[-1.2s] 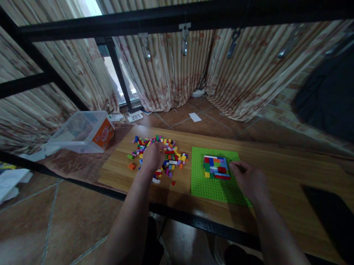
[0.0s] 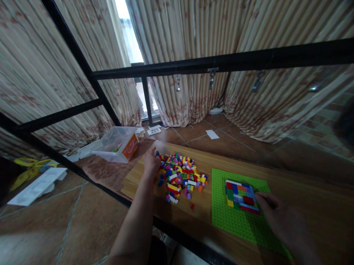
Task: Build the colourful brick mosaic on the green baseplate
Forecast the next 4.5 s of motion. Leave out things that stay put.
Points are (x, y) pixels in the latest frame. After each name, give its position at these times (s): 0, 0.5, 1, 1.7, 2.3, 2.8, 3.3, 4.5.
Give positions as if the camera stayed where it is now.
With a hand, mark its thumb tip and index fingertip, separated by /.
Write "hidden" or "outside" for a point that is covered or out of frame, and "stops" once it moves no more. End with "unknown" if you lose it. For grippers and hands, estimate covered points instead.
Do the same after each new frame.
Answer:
blue brick: hidden hidden (202, 171) (240, 198) (252, 192) (249, 194) (229, 193) hidden
left hand: (156, 157)/(155, 148) (158, 160)/(160, 152) (199, 174)/(205, 168) (242, 203)/(246, 190) (223, 186)/(225, 180) (219, 185)/(224, 185) (185, 171)/(190, 169) (221, 196)/(225, 199)
right hand: (256, 196)/(254, 198) (254, 193)/(253, 196) (265, 192)/(260, 193) (245, 202)/(238, 196) (259, 197)/(256, 194) (254, 197)/(252, 195) (234, 197)/(231, 194) (225, 198)/(221, 189)

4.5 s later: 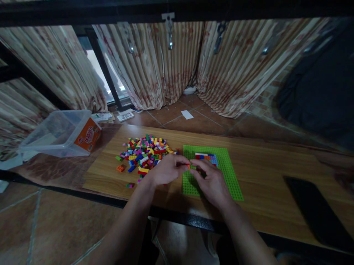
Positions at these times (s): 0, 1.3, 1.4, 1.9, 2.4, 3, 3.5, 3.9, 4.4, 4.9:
left hand: (189, 169)/(192, 171) (195, 168)/(198, 164) (195, 168)/(199, 165) (194, 168)/(198, 166) (197, 171)/(204, 166) (196, 172)/(203, 167) (193, 166)/(199, 162) (181, 154)/(186, 152) (147, 139)/(148, 135) unknown
right hand: (192, 170)/(189, 163) (204, 164)/(203, 163) (204, 164)/(204, 163) (206, 165)/(205, 166) (207, 164)/(204, 166) (207, 164)/(204, 166) (225, 157)/(222, 158) (220, 157)/(217, 159) (182, 173)/(180, 174) (158, 183)/(155, 183)

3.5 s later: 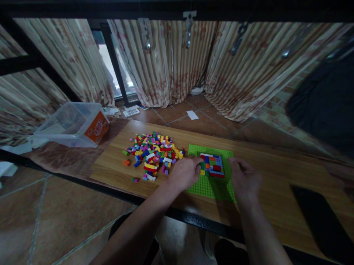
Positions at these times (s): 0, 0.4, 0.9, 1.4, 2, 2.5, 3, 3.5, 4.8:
pile of colourful bricks: (153, 153) (153, 153) (153, 153) (153, 153) (152, 153) (153, 152) (154, 151) (154, 151) (162, 152)
left hand: (199, 166)/(204, 163) (187, 153)/(192, 151) (155, 135)/(156, 132) unknown
right hand: (231, 159)/(228, 161) (227, 159)/(223, 161) (188, 172)/(185, 173) (163, 179)/(160, 179) (130, 201)/(122, 186) (146, 185)/(145, 170) (155, 180)/(151, 175) (159, 178)/(155, 177) (168, 172)/(163, 173)

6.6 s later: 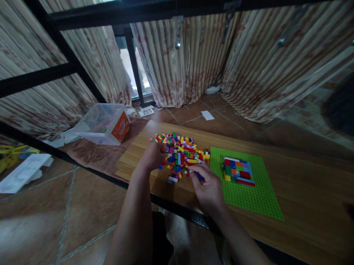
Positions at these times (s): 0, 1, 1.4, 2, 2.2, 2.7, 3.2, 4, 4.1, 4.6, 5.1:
left hand: (166, 155)/(167, 155) (171, 145)/(172, 144) (171, 145)/(171, 145) (171, 146)/(172, 146) (171, 145)/(172, 146) (171, 145)/(172, 147) (172, 146)/(173, 148) (171, 146)/(172, 151) (171, 146)/(172, 150) (174, 149)/(176, 152) (196, 168)/(199, 168)
right hand: (192, 173)/(186, 170) (243, 170)/(236, 165) (241, 171)/(234, 163) (241, 171)/(235, 163) (248, 168)/(244, 162) (240, 168)/(243, 161) (239, 168)/(242, 161) (201, 174)/(199, 171) (193, 177)/(191, 173) (189, 173)/(187, 173) (201, 165)/(199, 165)

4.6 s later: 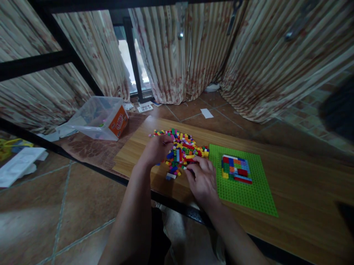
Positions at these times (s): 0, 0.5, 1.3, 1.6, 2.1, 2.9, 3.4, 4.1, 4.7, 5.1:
small white brick: hidden (197, 161) (198, 161) (192, 160) (194, 161) (231, 160) (237, 169) (236, 168) (236, 167) hidden
left hand: (173, 146)/(174, 148) (195, 165)/(198, 165) (200, 164)/(199, 166) (190, 161)/(191, 163) (194, 165)/(194, 164) (192, 161)/(193, 162) (188, 159)/(192, 162) stops
right hand: (187, 169)/(186, 169) (200, 162)/(197, 161) (201, 162)/(198, 163) (195, 166)/(191, 166) (197, 162)/(194, 161) (233, 161)/(227, 162) (240, 167)/(237, 171) (240, 166)/(235, 170) stops

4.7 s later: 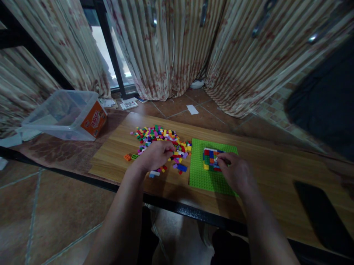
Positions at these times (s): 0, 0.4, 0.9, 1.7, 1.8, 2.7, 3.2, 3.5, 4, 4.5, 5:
left hand: (170, 154)/(174, 157) (170, 154)/(174, 157) (168, 153)/(172, 157) (168, 153)/(171, 157) (168, 153)/(171, 156) (169, 155)/(172, 160) (166, 161)/(171, 163) (166, 161)/(171, 161) (169, 153)/(173, 155) (167, 153)/(167, 160) (167, 152)/(168, 158)
right hand: (220, 159)/(215, 160) (220, 160)/(216, 160) (218, 160)/(215, 162) (220, 158)/(220, 158) (219, 158)/(219, 159) (218, 158)/(218, 158) (215, 154)/(212, 155) (199, 157)/(194, 157) (187, 160)/(179, 158) (193, 151)/(188, 145) (189, 151)/(186, 148)

